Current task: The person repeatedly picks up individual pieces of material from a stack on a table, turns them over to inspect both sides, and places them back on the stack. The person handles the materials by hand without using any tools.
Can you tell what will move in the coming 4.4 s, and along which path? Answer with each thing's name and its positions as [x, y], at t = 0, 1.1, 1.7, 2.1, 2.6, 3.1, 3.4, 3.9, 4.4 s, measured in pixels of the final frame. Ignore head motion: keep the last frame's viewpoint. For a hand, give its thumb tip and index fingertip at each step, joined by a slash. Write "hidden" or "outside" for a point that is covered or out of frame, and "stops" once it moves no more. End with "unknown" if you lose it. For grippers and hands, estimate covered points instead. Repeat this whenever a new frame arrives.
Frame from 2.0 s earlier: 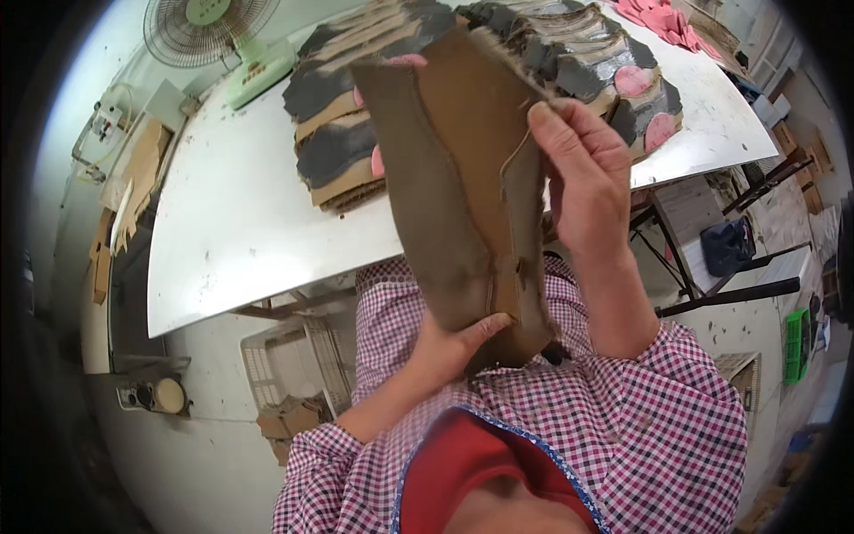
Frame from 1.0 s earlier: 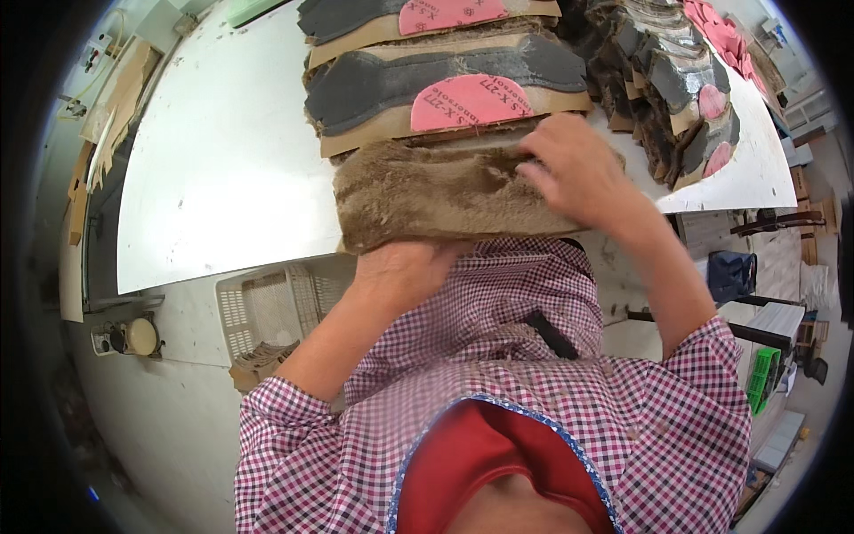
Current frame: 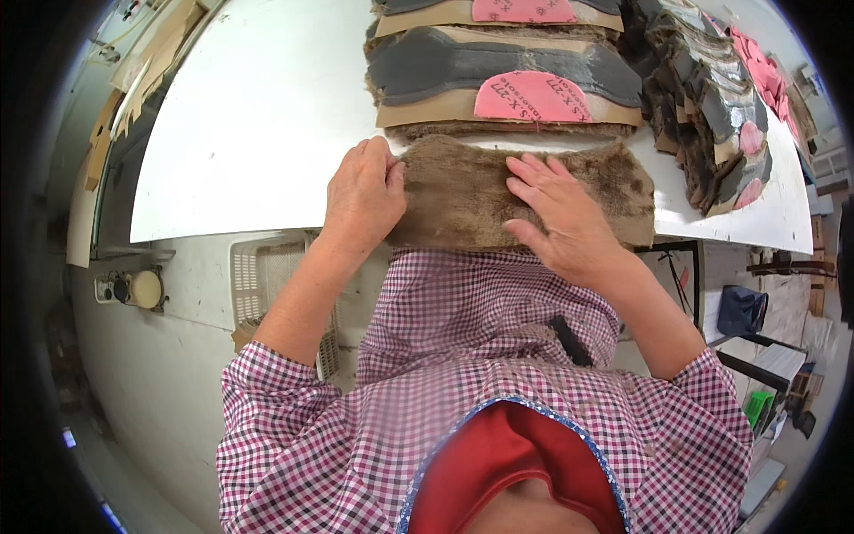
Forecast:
brown fur-lined boot upper: [514, 198] [516, 194] [329, 81] [258, 134] [248, 144] stops
brown fur-lined boot upper: [504, 80] [504, 80] [504, 80] [504, 80] [515, 83] [559, 184] [620, 191] [495, 136] [528, 194]
left hand: [395, 165]/[383, 168] [516, 174]/[518, 153] [282, 83]/[283, 100] [269, 94]/[253, 84] [484, 106]/[489, 102] [503, 113]/[509, 94] [545, 139]/[542, 121] [508, 147]/[534, 134] [461, 203]/[493, 199]
right hand: [517, 225]/[515, 184] [590, 190]/[611, 151] [654, 164]/[637, 153] [625, 153]/[617, 138] [551, 66]/[535, 92] [588, 170]/[575, 151] [649, 245]/[633, 207] [533, 253]/[570, 177] [622, 194]/[609, 183]

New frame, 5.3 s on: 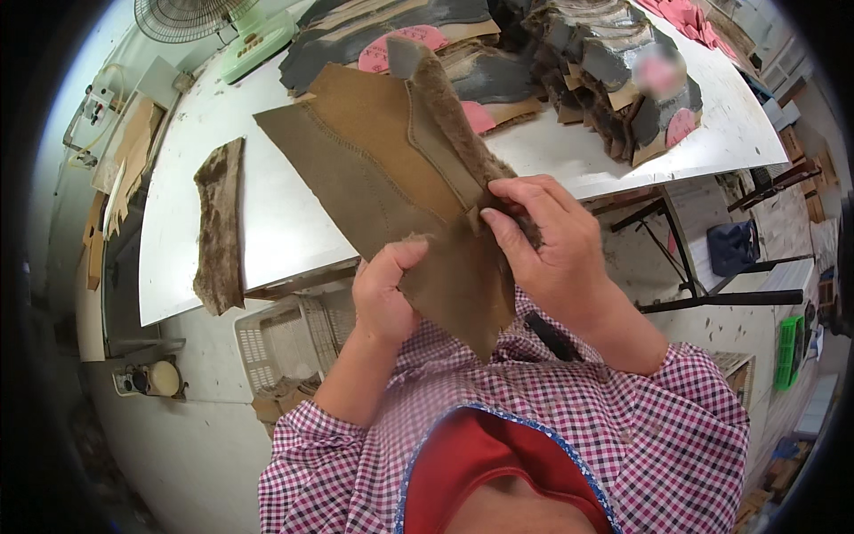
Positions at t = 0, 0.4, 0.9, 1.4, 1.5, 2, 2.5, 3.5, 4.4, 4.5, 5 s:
brown fur-lined boot upper: [414, 194] [414, 197] [504, 174] [515, 189] [515, 193] [531, 202] [530, 191] [435, 181] [433, 232] [426, 233] [413, 230]
left hand: [405, 244]/[439, 229] [403, 257]/[434, 246] [316, 254]/[232, 101] unknown
right hand: [502, 211]/[505, 189] [499, 224]/[496, 208] [576, 192]/[569, 187] [583, 209]/[578, 205] [585, 211]/[581, 209] [593, 224]/[592, 223] [592, 220]/[589, 217] [550, 220]/[548, 220] [516, 149]/[485, 140] [489, 171]/[470, 164] [520, 229]/[532, 201]

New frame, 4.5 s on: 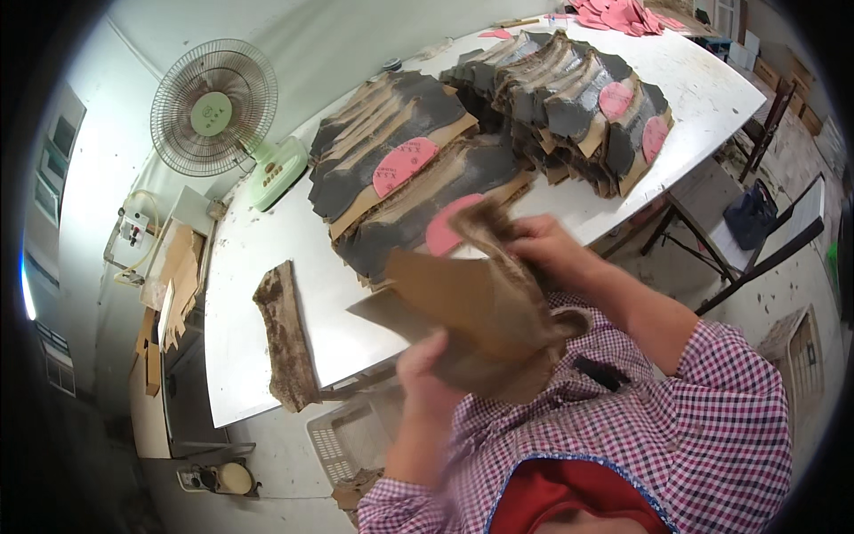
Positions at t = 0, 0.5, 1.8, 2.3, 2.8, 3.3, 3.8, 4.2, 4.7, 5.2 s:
brown fur-lined boot upper: [467, 310] [454, 310] [483, 327] [491, 337] [503, 338] [519, 270] [528, 274] [524, 291] [462, 297] [453, 294]
left hand: [435, 335]/[450, 291] [405, 326]/[422, 285] [453, 340]/[461, 302] [466, 343]/[469, 308] [475, 337]/[487, 303] [446, 299]/[481, 271] [493, 324]/[508, 302] [555, 395]/[565, 364] [484, 381]/[481, 325] [489, 374]/[476, 318]
right hand: [501, 249]/[487, 246] [530, 288]/[531, 266] [530, 319]/[538, 308] [536, 325]/[538, 307] [544, 310]/[554, 299] [539, 188]/[543, 211] [553, 176]/[542, 189] [540, 170]/[515, 175] [541, 267]/[521, 280] [503, 280]/[498, 285]

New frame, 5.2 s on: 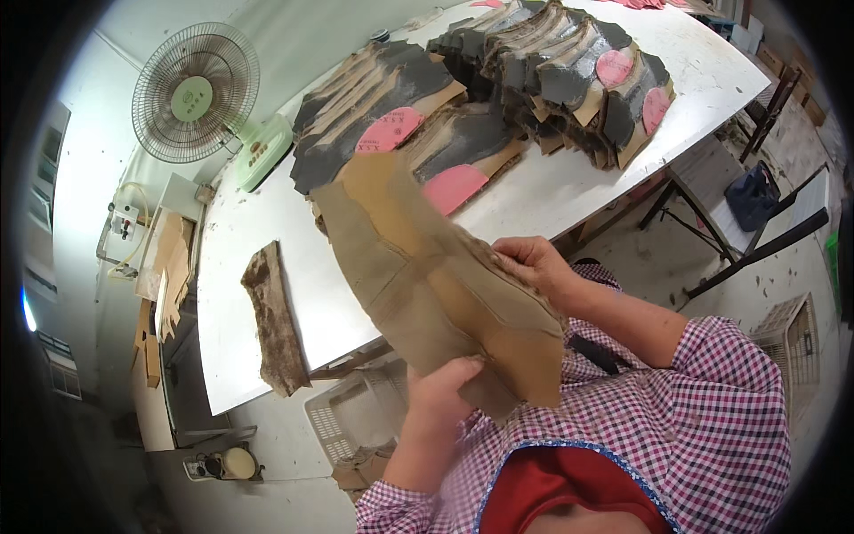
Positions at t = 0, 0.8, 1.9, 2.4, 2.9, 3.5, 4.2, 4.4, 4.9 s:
brown fur-lined boot upper: [434, 280] [415, 277] [410, 262] [419, 259] [425, 253] [457, 253] [432, 260] [438, 258] [459, 246]
left hand: [473, 366]/[458, 306] [458, 358]/[444, 302] [488, 335]/[459, 302] [506, 342]/[480, 310] [513, 350]/[495, 318] [543, 349]/[531, 331] [530, 349]/[510, 324] [530, 350]/[514, 330] [545, 350]/[534, 330]
right hand: [487, 263]/[483, 268] [526, 326]/[529, 300] [526, 325]/[530, 310] [528, 322]/[534, 310] [529, 313]/[540, 308] [539, 282]/[553, 289] [535, 306]/[537, 291] [536, 295]/[540, 285] [539, 276]/[553, 277]

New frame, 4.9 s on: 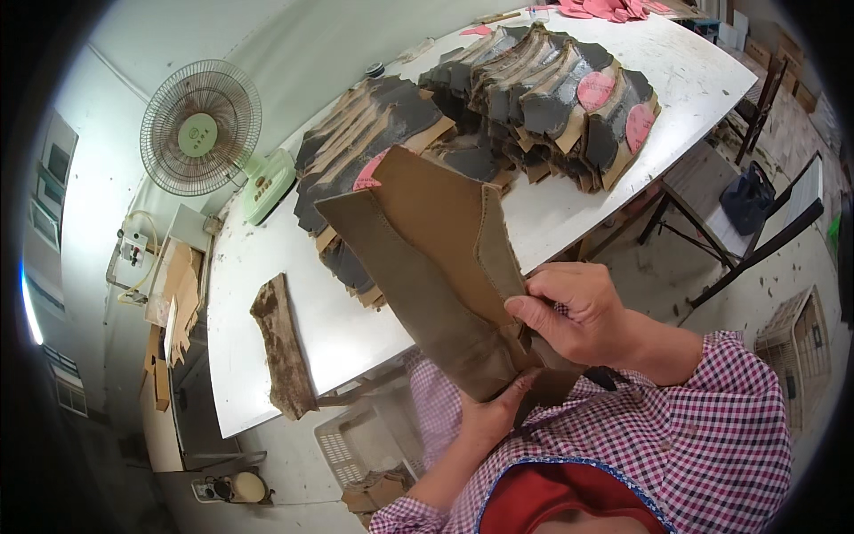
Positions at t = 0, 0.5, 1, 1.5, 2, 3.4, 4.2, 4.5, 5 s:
brown fur-lined boot upper: [447, 278] [489, 277] [449, 260] [468, 285] [450, 299] [480, 276] [477, 280] [477, 283] [460, 284]
left hand: [534, 371]/[524, 353] [539, 376]/[531, 353] [401, 331]/[388, 304] [474, 328]/[460, 318] [382, 320]/[385, 327] [465, 296]/[460, 261] [507, 280]/[505, 242] [532, 259]/[526, 223] [506, 256]/[497, 224]
right hand: [518, 304]/[533, 305] [511, 179]/[507, 199] [485, 149]/[471, 179] [476, 281]/[450, 269] [477, 301]/[453, 293] [536, 223]/[537, 216] [534, 216]/[537, 211] [540, 204]/[538, 199] [515, 258]/[514, 216]

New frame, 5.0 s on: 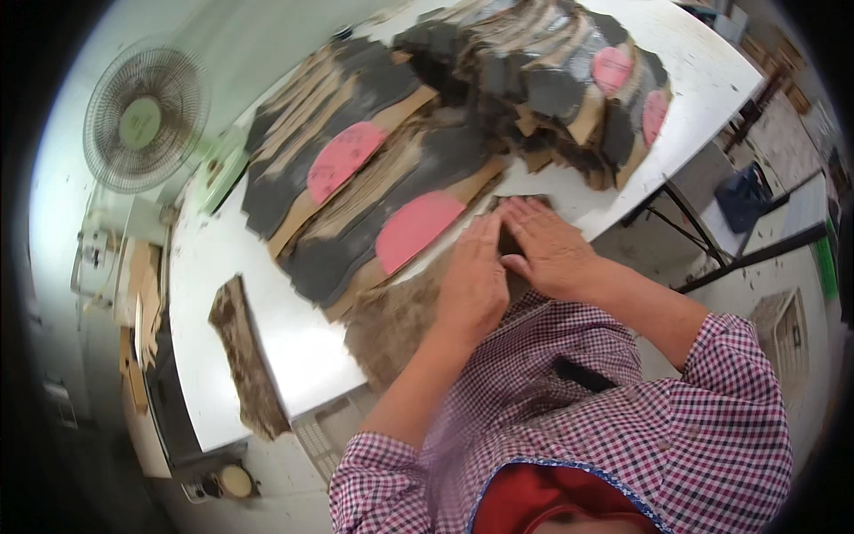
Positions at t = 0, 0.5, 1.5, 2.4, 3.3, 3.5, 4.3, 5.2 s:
brown fur-lined boot upper: [447, 291] [445, 293] [465, 294] [236, 350] [241, 371] stops
brown fur-lined boot upper: [398, 216] [398, 216] [398, 216] [398, 216] [392, 222] [399, 234] [519, 282] [444, 321]
left hand: [500, 257]/[491, 219] [414, 333]/[381, 294] [504, 250]/[502, 238] [204, 338]/[219, 348] [331, 273]/[317, 267] [432, 309]/[433, 301] [411, 277]/[448, 257] [392, 358]/[416, 338]
right hand: [509, 257]/[508, 207] [512, 251]/[512, 199] [542, 251]/[538, 229] [498, 271]/[486, 259] [409, 213]/[414, 219] [405, 218]/[415, 236] [579, 278]/[533, 267] [513, 282]/[495, 279]

